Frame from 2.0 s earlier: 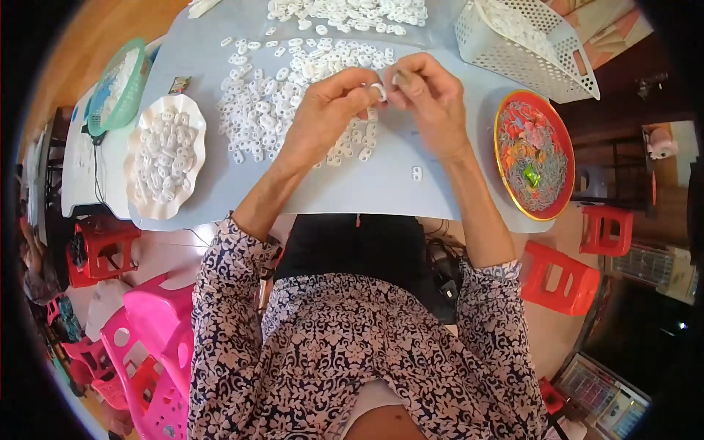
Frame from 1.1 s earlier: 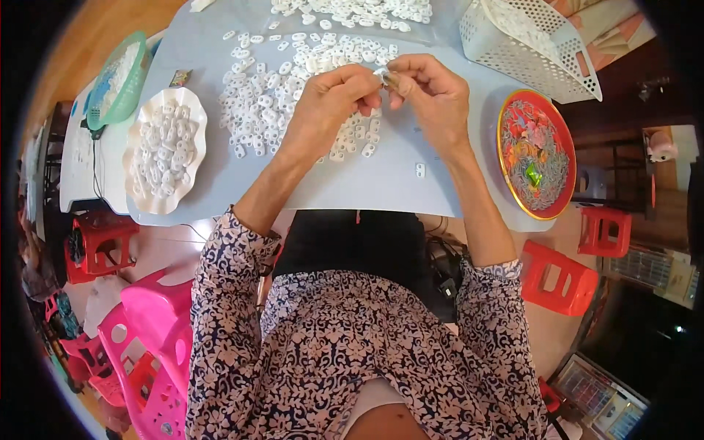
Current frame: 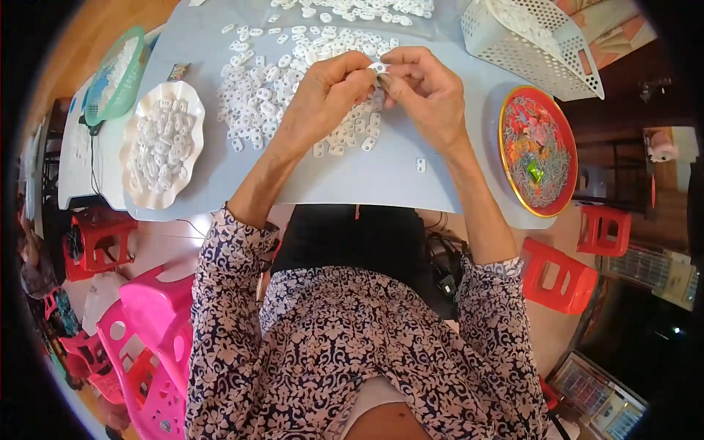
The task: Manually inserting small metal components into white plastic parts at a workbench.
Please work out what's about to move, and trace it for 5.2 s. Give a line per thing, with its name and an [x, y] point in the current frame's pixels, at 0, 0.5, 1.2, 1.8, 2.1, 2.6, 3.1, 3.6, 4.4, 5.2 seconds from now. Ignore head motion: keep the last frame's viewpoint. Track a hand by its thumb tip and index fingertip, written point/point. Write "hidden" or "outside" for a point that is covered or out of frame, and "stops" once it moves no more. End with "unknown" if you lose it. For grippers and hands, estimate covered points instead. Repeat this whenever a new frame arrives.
white oval plastic part: [378, 67] [380, 78] [378, 85] [379, 86] [381, 88] [380, 81] hidden hidden hidden hidden
white oval plastic part: hidden [377, 69] [377, 75] [379, 81] [380, 83] [381, 72] hidden hidden hidden hidden
left hand: [368, 72]/[370, 87] [362, 72]/[366, 88] [362, 71]/[359, 87] [364, 79]/[360, 93] [366, 84]/[360, 97] [369, 73]/[367, 86] [336, 53]/[344, 63] [232, 28]/[259, 30] [233, 30]/[263, 32] [241, 31]/[267, 39]
right hand: [390, 82]/[386, 61] [382, 84]/[380, 61] [370, 94]/[380, 68] [369, 98]/[384, 82] [375, 97]/[388, 88] [389, 73]/[381, 69] [471, 17]/[467, 15] [392, 29]/[390, 24] [307, 75]/[304, 65] [322, 64]/[319, 59]

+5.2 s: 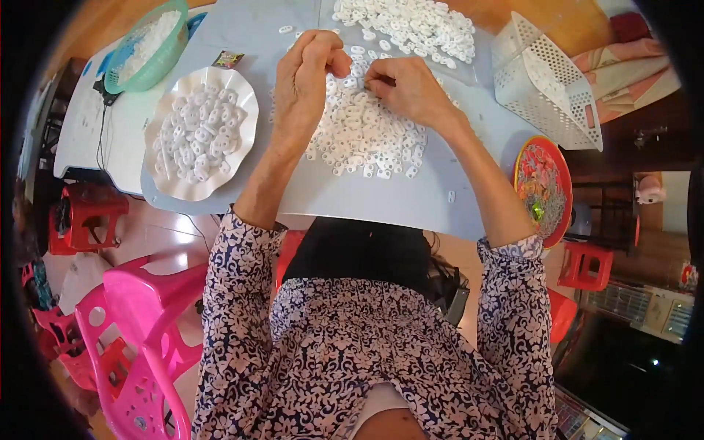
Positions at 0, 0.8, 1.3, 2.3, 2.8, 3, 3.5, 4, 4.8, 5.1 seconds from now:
white oval plastic part: hidden [372, 61] [396, 79] hidden hidden hidden hidden hidden hidden hidden
white oval plastic part: hidden hidden hidden [394, 94] [396, 100] [400, 103] [400, 100] [404, 104] [414, 113] [412, 111]
left hand: [323, 40]/[340, 53] [346, 49]/[355, 64] [384, 68]/[391, 88] [393, 102]/[398, 108] [396, 108]/[397, 117] [396, 109]/[398, 115] [398, 108]/[400, 114] [401, 112]/[401, 119] [407, 118]/[411, 124] [408, 118]/[410, 125]
right hand: [373, 88]/[369, 82] [380, 69]/[374, 65] [408, 82]/[405, 74] [442, 98]/[439, 98] [478, 109]/[479, 109] [480, 110]/[480, 109] [483, 138]/[481, 133] [478, 166]/[478, 161] [433, 126]/[428, 119] [428, 116]/[423, 111]

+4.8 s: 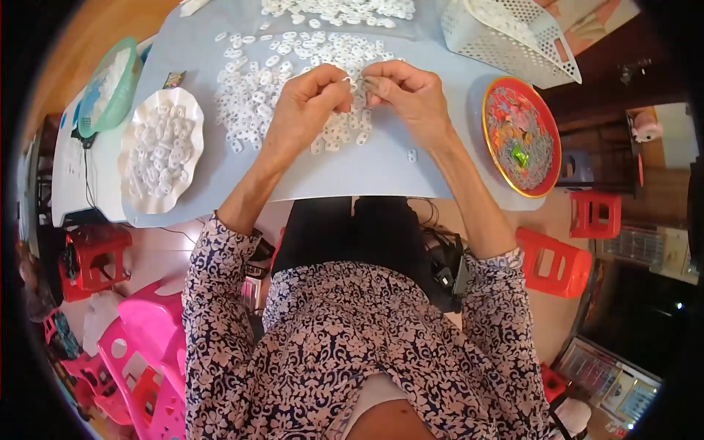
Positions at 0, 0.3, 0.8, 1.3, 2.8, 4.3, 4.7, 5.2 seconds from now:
white oval plastic part: [347, 79] [343, 78] [345, 79] [350, 82] [352, 83] [303, 66] [353, 80] [346, 71]
left hand: [339, 86]/[347, 91] [340, 86]/[346, 92] [343, 87]/[347, 94] [343, 91]/[346, 100] [347, 90]/[351, 100] [296, 74]/[299, 74] [344, 84]/[352, 88] [334, 71]/[345, 88]
right hand: [370, 87]/[364, 81] [362, 78]/[358, 75] [362, 78]/[361, 65] [361, 80]/[358, 77] [363, 78]/[360, 85] [358, 86]/[354, 86] [368, 75]/[360, 76] [361, 83]/[354, 72]

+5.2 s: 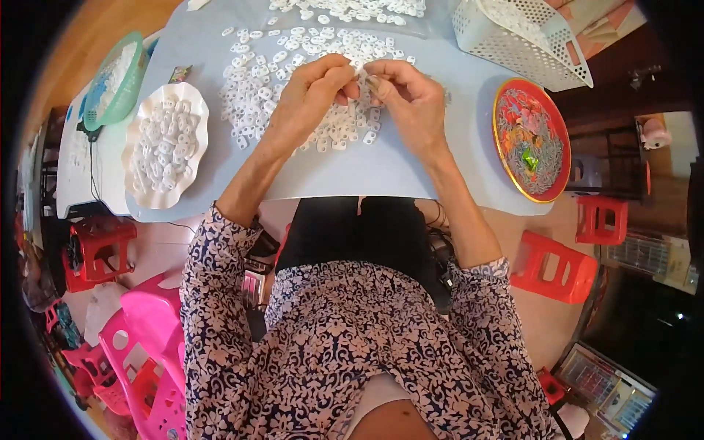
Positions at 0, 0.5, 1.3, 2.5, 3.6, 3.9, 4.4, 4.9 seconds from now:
white oval plastic part: [359, 69] [364, 74] [369, 80] [371, 88] [368, 85] [369, 89] stops
white oval plastic part: hidden hidden [366, 69] [373, 78] [370, 75] [371, 81] [374, 82] [375, 86]
left hand: [346, 69]/[357, 86] [352, 78]/[350, 94] [355, 68]/[353, 85] [360, 73]/[357, 87] [360, 70]/[358, 86] [360, 72]/[357, 88] [363, 75]/[356, 91] [363, 78]/[355, 96]
right hand: [373, 81]/[366, 70] [370, 87]/[366, 66] [368, 86]/[370, 61] [358, 95]/[368, 74] stops

